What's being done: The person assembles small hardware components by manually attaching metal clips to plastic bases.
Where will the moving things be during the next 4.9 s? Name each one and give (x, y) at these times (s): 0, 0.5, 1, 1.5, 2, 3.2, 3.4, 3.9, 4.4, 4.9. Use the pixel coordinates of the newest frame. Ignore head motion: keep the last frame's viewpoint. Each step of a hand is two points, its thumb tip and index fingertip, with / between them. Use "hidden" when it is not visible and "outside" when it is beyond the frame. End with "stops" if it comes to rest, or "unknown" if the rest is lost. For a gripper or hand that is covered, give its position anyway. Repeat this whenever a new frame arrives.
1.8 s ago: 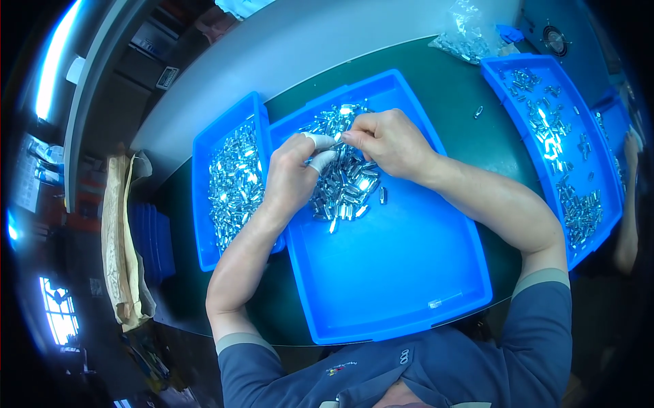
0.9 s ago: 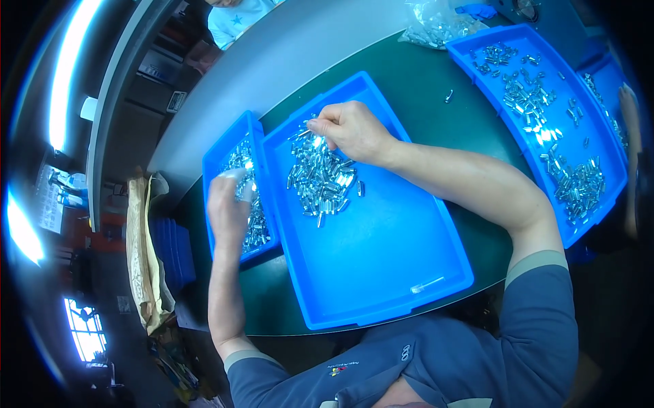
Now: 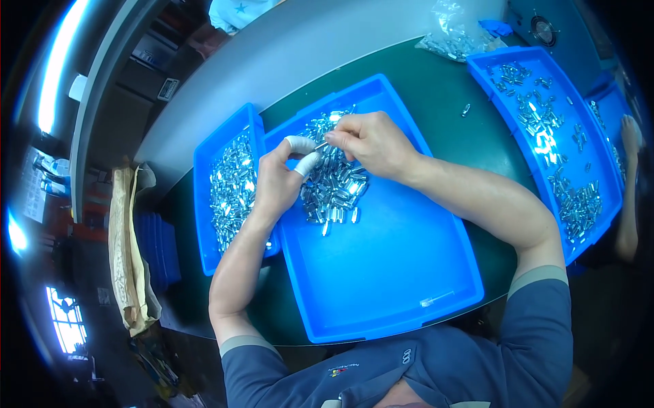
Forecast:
thin metal pin tool: (323, 145) (327, 142) (326, 149) (326, 134) (324, 138) (328, 142) (323, 145) (323, 135) (334, 115) (327, 117)
small shiny metal sleeve: (315, 150) (317, 152) (320, 154) (268, 160) hidden hidden hidden hidden hidden hidden
small shiny metal sleeve: hidden hidden hidden hidden hidden (319, 151) (314, 153) (302, 154) hidden hidden
left hand: (317, 157)/(312, 148) (316, 159)/(311, 150) (321, 163)/(316, 154) (266, 169)/(262, 161) (354, 224)/(348, 213) (316, 157)/(313, 148) (315, 159)/(312, 152) (301, 160)/(298, 153) (325, 234)/(319, 222) (298, 173)/(295, 160)
right hand: (327, 137)/(341, 148) (332, 134)/(343, 145) (332, 141)/(345, 148) (330, 126)/(342, 142) (328, 129)/(340, 145) (333, 137)/(346, 142) (329, 138)/(342, 143) (328, 130)/(343, 145) (332, 120)/(345, 138) (329, 121)/(340, 137)

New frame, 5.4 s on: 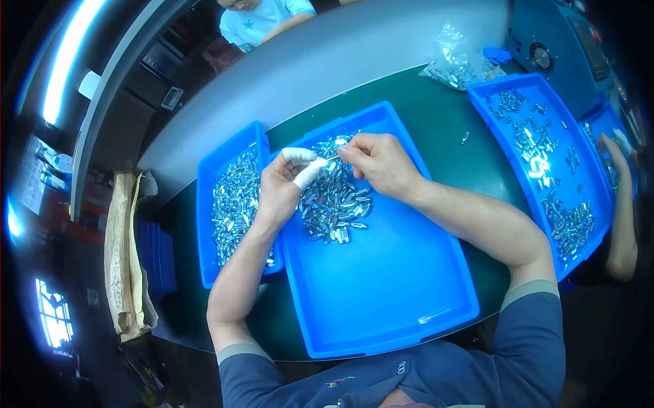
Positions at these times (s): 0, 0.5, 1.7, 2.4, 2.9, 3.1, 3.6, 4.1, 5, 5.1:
thin metal pin tool: (334, 157) (331, 162) (333, 149) (325, 156) (332, 164) (329, 168) (331, 172) (337, 146) (331, 164) (331, 164)
small shiny metal sleeve: hidden hidden hidden (314, 165) (324, 170) (322, 172) (327, 176) hidden hidden hidden
left hand: (317, 167)/(312, 157) (325, 177)/(321, 165) (253, 181)/(247, 170) (317, 175)/(311, 164) (324, 178)/(319, 168) (322, 180)/(317, 170) (328, 184)/(324, 172) (272, 178)/(266, 170) (320, 178)/(316, 168) (320, 178)/(317, 167)
right hand: (340, 148)/(349, 165) (339, 154)/(345, 166) (337, 148)/(347, 164) (332, 151)/(343, 162) (338, 158)/(348, 170) (336, 161)/(347, 173) (338, 165)/(350, 171) (336, 151)/(347, 165) stops

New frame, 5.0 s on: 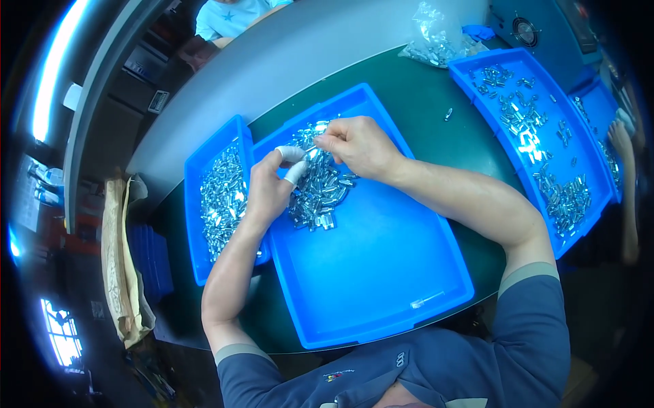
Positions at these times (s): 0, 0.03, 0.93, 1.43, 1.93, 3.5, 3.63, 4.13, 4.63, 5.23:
thin metal pin tool: (312, 148) (312, 148) (317, 127) (312, 132) (313, 131) (312, 128) (312, 128) (312, 141) stops
small shiny metal sleeve: (305, 157) (305, 155) (252, 150) hidden hidden hidden hidden hidden hidden hidden
left hand: (303, 163)/(299, 153) (303, 163)/(299, 153) (249, 160)/(245, 150) (324, 213)/(322, 197) (324, 186)/(323, 174) (229, 174)/(222, 164) (285, 185)/(279, 168) (298, 150)/(299, 141) (296, 144)/(295, 139) (304, 152)/(305, 143)

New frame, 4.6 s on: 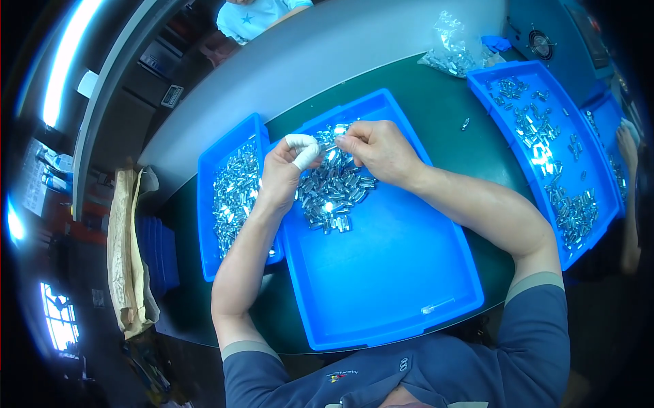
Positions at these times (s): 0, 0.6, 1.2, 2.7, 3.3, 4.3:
thin metal pin tool: (331, 147) (333, 147) (336, 145) (333, 152) (335, 158) (333, 134)
small shiny metal sleeve: (320, 150) (324, 151) (317, 163) hidden hidden hidden
left hand: (315, 147)/(313, 142) (322, 155)/(323, 147) (306, 169)/(307, 162) (332, 168)/(325, 156) (333, 172)/(330, 160) (347, 175)/(347, 163)

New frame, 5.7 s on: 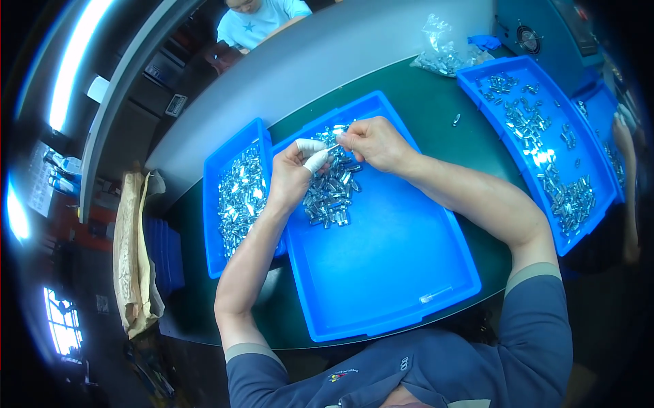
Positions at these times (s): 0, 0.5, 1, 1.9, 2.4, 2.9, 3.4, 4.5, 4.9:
thin metal pin tool: (333, 147) (332, 134) (330, 140) (329, 158) (329, 161) (328, 134) (331, 135) (339, 152) (336, 136)
left hand: (325, 152)/(325, 147) (271, 172)/(264, 156) (341, 212)/(339, 201) (326, 170)/(322, 160) (326, 172)/(324, 163) (269, 182)/(261, 170) (347, 184)/(349, 172) (331, 161)/(328, 152) (316, 161)/(314, 151)
right hand: (337, 137)/(349, 153) (337, 125)/(345, 145) (334, 131)/(342, 148) (332, 149)/(345, 158) (333, 153)/(346, 161) (331, 127)/(341, 143) (336, 128)/(344, 143) (341, 145)/(353, 156) (335, 132)/(346, 149)

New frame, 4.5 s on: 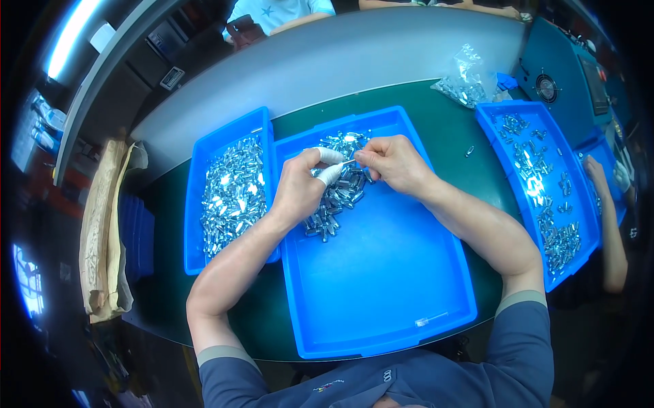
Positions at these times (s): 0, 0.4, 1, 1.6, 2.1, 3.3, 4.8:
thin metal pin tool: (349, 161) (351, 145) (357, 127) (357, 138) (358, 153) (346, 160) (341, 171)
left hand: (339, 170)/(337, 159) (323, 167)/(323, 155) (354, 182)/(360, 170) (344, 158)/(337, 151) (348, 160)/(343, 151) (257, 180)/(252, 170) (332, 180)/(330, 170)
right hand: (354, 155)/(363, 168) (352, 141)/(358, 160) (367, 126)/(356, 135) (364, 134)/(358, 145) (366, 141)/(361, 150) (348, 153)/(354, 166) (346, 165)/(359, 174)

